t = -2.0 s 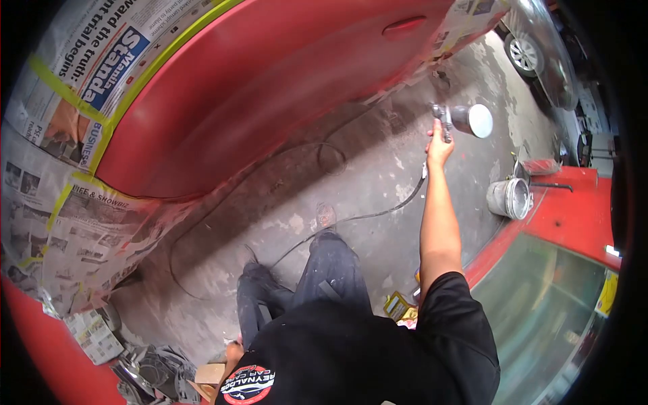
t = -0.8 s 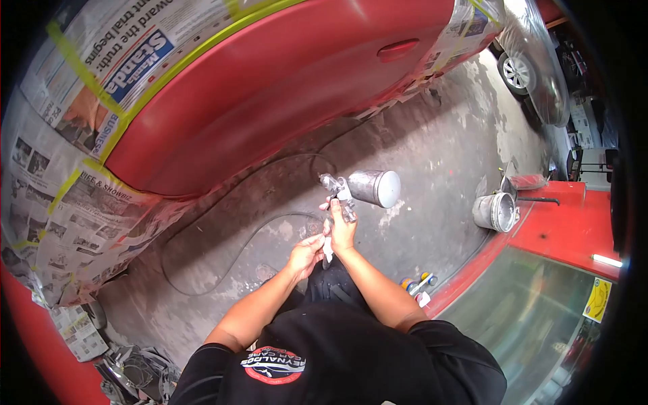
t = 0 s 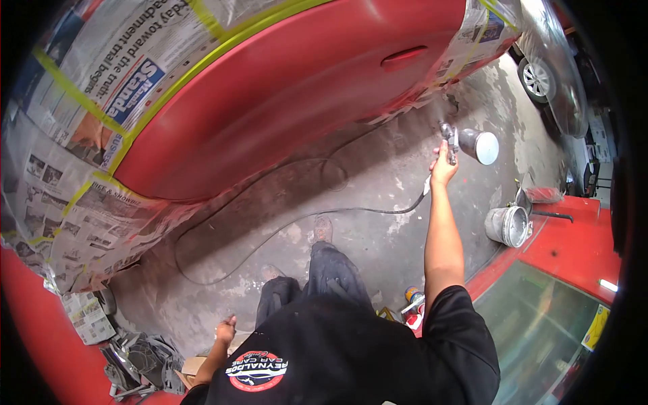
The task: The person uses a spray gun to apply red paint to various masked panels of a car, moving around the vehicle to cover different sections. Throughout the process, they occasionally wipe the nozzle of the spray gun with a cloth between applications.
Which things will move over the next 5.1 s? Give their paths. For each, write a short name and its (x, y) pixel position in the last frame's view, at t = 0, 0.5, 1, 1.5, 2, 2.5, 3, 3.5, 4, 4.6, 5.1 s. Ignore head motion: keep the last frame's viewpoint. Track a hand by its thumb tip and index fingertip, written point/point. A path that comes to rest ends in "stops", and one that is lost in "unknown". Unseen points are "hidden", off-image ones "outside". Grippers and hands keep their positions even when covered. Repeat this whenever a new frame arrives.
silver spray gun with paint cup: (465, 144) (282, 231) (368, 175) (467, 141) (231, 246) (470, 137) (426, 165) (239, 226) (526, 109) (307, 208) (201, 178)
long black air hose: (319, 213) (219, 281) (272, 236) (305, 224) (202, 298) (303, 234) (278, 248) (208, 303) (321, 241) (212, 302) (199, 318)
left hand: (236, 316)/(234, 314) (236, 327)/(245, 334) (235, 322)/(245, 327) (230, 298)/(238, 306) (207, 317)/(217, 320) (231, 300)/(239, 304) (225, 301)/(233, 304) (208, 313)/(217, 314) (228, 296)/(234, 298) (218, 303)/(226, 305) (208, 301)/(218, 303)
right hand: (441, 143)/(438, 148) (272, 254)/(276, 249) (348, 197)/(351, 199) (439, 145)/(435, 151) (230, 275)/(232, 266) (442, 146)/(438, 153) (395, 184)/(393, 185) (238, 263)/(242, 252) (498, 108)/(491, 115) (281, 253)/(285, 244) (203, 241)/(212, 225)

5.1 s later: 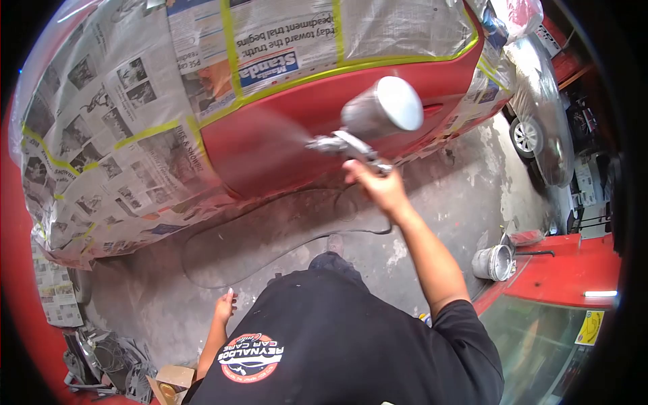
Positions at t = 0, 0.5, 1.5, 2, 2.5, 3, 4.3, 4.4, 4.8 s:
silver spray gun with paint cup: (364, 127) (521, 118) (321, 127) (505, 101) (520, 92) (330, 95) (439, 199) (460, 203) (501, 227)
long black air hose: (299, 246) (381, 229) (294, 246) (402, 202) (408, 209) (279, 246) (471, 235) (442, 227) (470, 190)
left hand: (231, 289)/(237, 295) (270, 258)/(273, 265) (242, 287)/(247, 293) (265, 265)/(268, 272) (269, 261)/(271, 269) (249, 281)/(254, 287) (304, 271)/(297, 276) (324, 269)/(316, 274) (404, 248)/(392, 243)
right hand: (350, 164)/(347, 162) (507, 120)/(503, 129) (318, 175)/(315, 170) (494, 114)/(490, 124) (505, 103)/(503, 113) (317, 148)/(322, 145) (433, 234)/(425, 215) (454, 232)/(448, 216) (490, 238)/(486, 232)

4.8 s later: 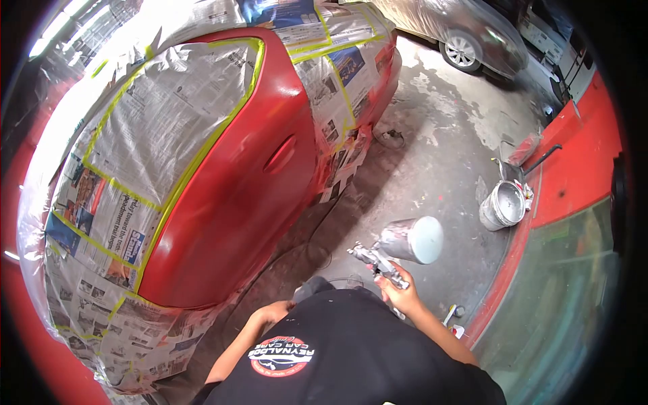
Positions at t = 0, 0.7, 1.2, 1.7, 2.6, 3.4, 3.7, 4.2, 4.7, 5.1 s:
silver spray gun with paint cup: (397, 248) (455, 205) (479, 131) (494, 102) (474, 54) (462, 70) (456, 82) (437, 104) (425, 111) (435, 93)
long black air hose: (309, 245) (334, 199) (336, 144) (385, 163) (429, 143) (451, 126) (443, 130) (430, 138) (432, 136) (435, 130)
left hand: (301, 317)/(301, 311) (336, 252)/(335, 258) (389, 180)/(386, 196) (409, 191)/(405, 206) (442, 135)/(439, 142) (470, 124)/(471, 142) (471, 145)/(468, 160) (469, 163)/(462, 174) (469, 169)/(462, 178) (465, 167)/(458, 175)
right hand: (376, 279)/(373, 270) (440, 220)/(434, 218) (468, 144)/(464, 144) (491, 115)/(486, 118) (475, 61)/(472, 66) (465, 76)/(464, 81) (457, 87)/(456, 93) (436, 111)/(434, 114) (425, 116)/(422, 119) (430, 95)/(427, 98)

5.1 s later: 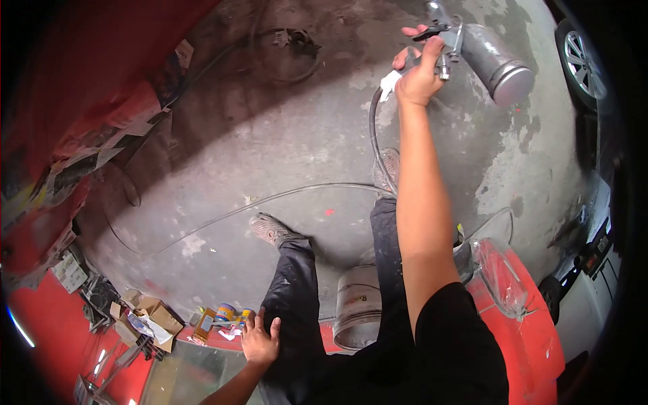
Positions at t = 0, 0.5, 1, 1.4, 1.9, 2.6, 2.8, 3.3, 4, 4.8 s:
silver spray gun with paint cup: (471, 53) (247, 114) (534, 46) (232, 114) hidden hidden hidden hidden hidden hidden
long black air hose: (294, 191) (229, 213) (225, 222) (179, 242) (182, 258) (161, 320) (184, 280) (126, 352) (166, 301) (147, 388)
right hand: (438, 38)/(416, 34) (230, 151)/(239, 144) (468, 25)/(452, 26) (209, 179)/(221, 171) outside/(502, 5) (54, 249)/(87, 228) unknown

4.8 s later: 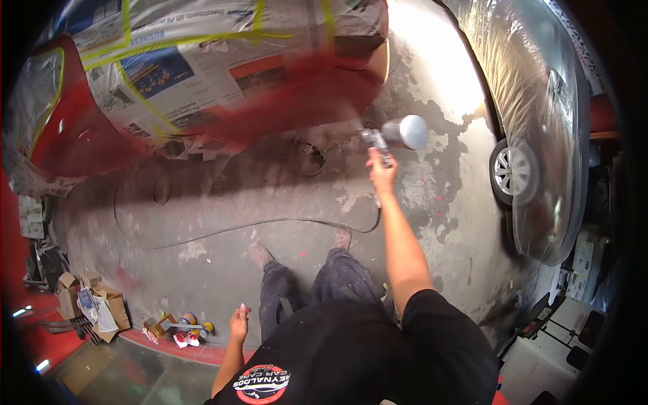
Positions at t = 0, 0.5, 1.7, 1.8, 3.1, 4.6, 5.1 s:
silver spray gun with paint cup: (392, 138) (405, 122) (449, 139) (465, 149) (416, 132) (437, 101) (450, 71)
long black air hose: (273, 220) (317, 221) (380, 173) (392, 169) (401, 150) (431, 127) (440, 124)
left hand: (243, 304)/(250, 310) (268, 283)/(272, 289) (330, 225)/(328, 232) (355, 252)/(351, 261) (456, 212)/(443, 219) (463, 201)/(451, 210) (458, 217)/(463, 224)
right hand: (370, 149)/(370, 155) (397, 142)/(390, 148) (454, 166)/(445, 158) (471, 173)/(462, 166) (418, 147)/(417, 146) (442, 113)/(439, 115) (446, 84)/(443, 87)

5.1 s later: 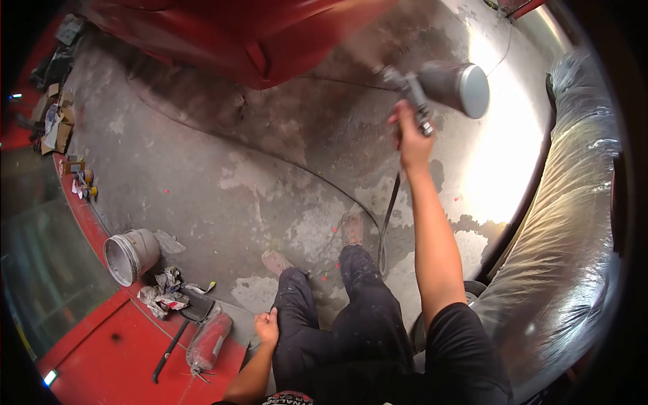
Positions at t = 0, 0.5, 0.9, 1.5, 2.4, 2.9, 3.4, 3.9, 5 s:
silver spray gun with paint cup: (435, 89) (481, 57) (382, 28) hidden outside outside outside outside hidden
long black air hose: (304, 168) (313, 177) (266, 176) (119, 81) (535, 56) (512, 68) (518, 31) (525, 31) outside
left hand: (275, 310)/(272, 324) (279, 358)/(282, 366) (285, 345)/(286, 354) (237, 284)/(259, 300) (372, 235)/(373, 248) (455, 191)/(445, 201) (407, 232)/(400, 249) (417, 176)/(418, 189) (500, 70)/(498, 89)
right hand: (399, 107)/(393, 110) (440, 77)/(437, 87) (366, 89)/(365, 112) outside outside outside outside outside unknown

